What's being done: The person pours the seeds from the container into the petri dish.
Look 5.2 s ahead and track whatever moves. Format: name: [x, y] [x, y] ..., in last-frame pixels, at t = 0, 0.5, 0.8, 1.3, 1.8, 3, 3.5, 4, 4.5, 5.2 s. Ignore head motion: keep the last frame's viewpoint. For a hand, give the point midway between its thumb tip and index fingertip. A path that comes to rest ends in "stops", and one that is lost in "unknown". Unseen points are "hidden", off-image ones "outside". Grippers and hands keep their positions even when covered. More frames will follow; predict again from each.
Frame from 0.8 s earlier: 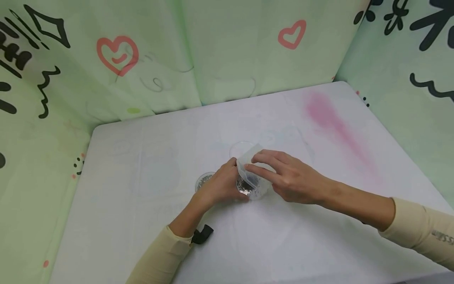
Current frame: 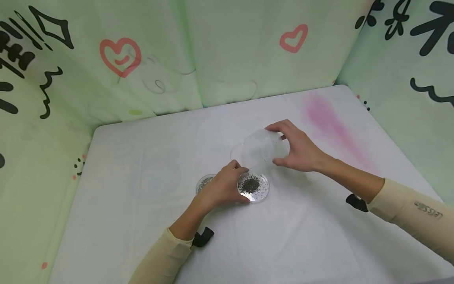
clear square plastic container: [265, 148] [272, 130] stops
clear round petri dish lid: [245, 155] [245, 155] [245, 155] [245, 155] [246, 156] [244, 142] [261, 145] [278, 148] [291, 151] [297, 148]
right hand: [275, 145] [285, 127] [286, 127] [295, 117] [255, 153] [252, 141] [270, 139] [288, 145] [296, 149] [298, 145]

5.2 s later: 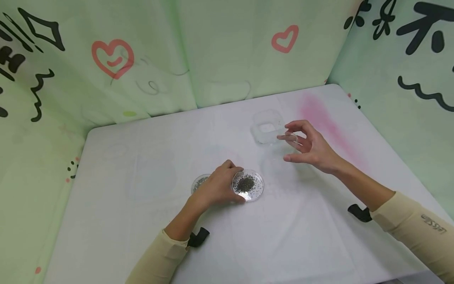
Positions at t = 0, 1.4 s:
clear round petri dish lid: [289, 147] [262, 183]
right hand: [290, 143] [265, 187]

